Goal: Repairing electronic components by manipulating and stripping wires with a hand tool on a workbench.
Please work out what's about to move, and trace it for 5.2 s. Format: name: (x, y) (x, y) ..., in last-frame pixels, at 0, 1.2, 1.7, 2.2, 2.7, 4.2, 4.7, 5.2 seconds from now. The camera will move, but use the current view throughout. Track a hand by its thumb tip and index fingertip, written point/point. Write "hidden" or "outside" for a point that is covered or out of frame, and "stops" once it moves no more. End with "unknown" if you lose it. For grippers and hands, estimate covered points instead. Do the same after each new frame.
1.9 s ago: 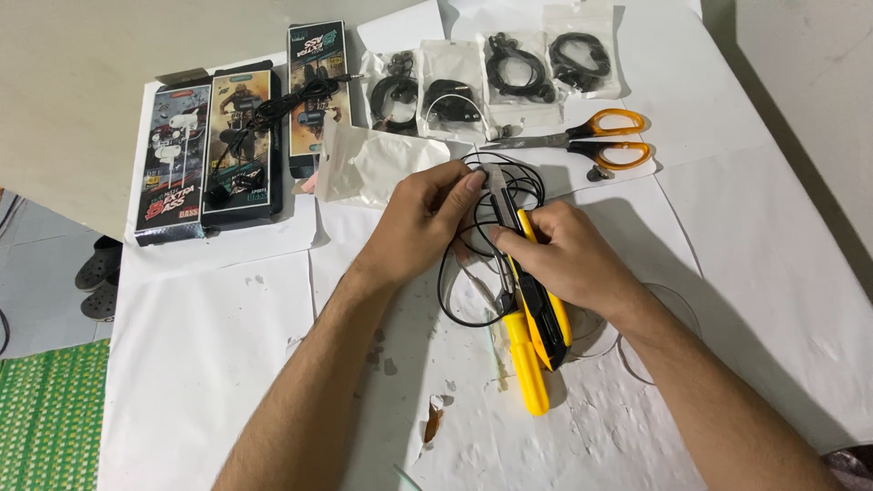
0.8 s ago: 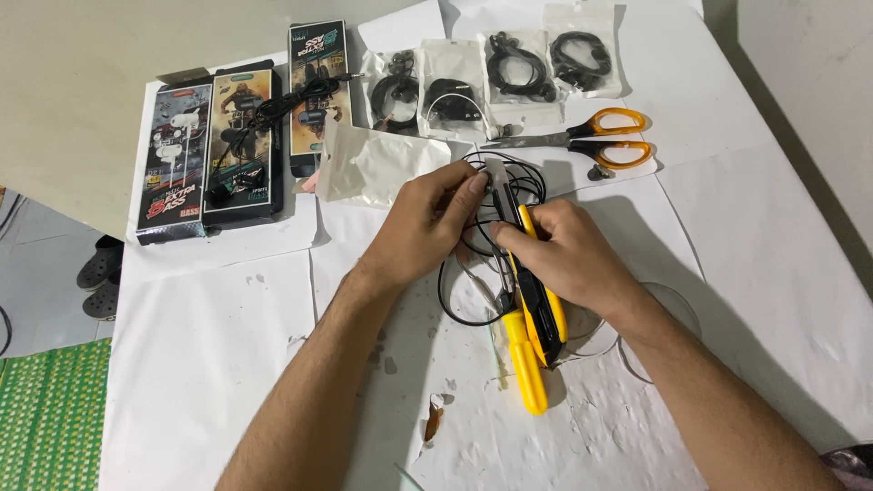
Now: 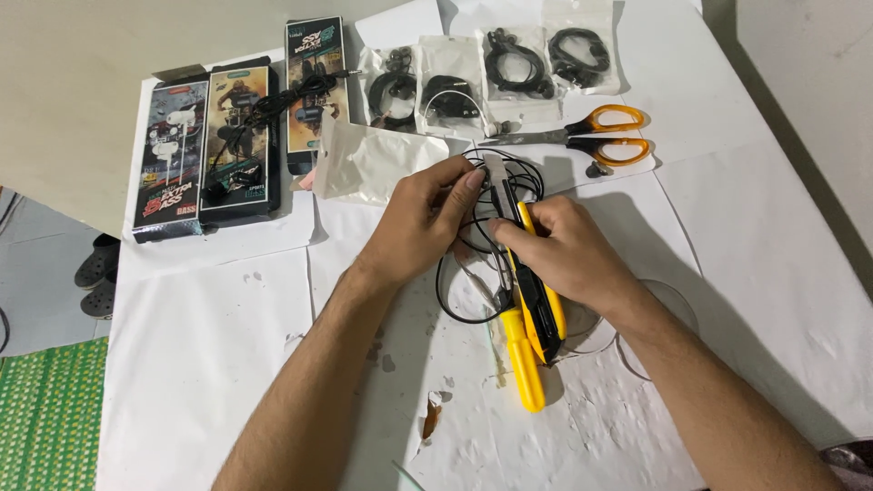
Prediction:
left hand: (480, 175)/(488, 202) (470, 172)/(479, 210) (463, 164)/(477, 206) (464, 167)/(472, 201) (471, 164)/(476, 207) (470, 168)/(477, 209) stops

